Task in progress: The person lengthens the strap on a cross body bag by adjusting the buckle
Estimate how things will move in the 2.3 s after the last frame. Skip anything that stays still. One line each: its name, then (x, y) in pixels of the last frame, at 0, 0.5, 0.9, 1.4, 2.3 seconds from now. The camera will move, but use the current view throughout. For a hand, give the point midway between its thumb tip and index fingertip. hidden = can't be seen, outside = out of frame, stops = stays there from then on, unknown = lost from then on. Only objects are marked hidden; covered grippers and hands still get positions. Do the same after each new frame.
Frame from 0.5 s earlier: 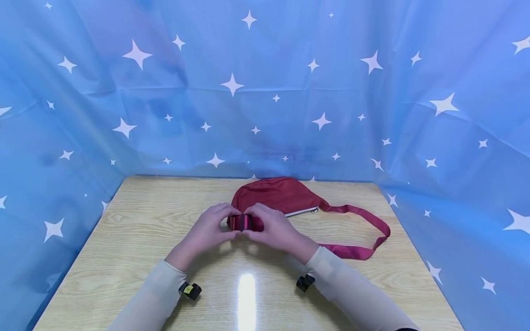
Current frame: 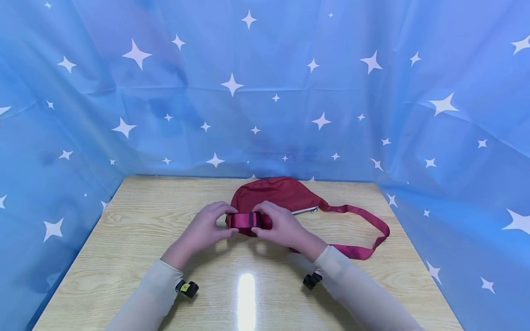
left hand: (244, 223) (242, 222) (240, 222) (235, 222) (226, 228)
right hand: (258, 222) (266, 222) (272, 222) (278, 224) (274, 236)

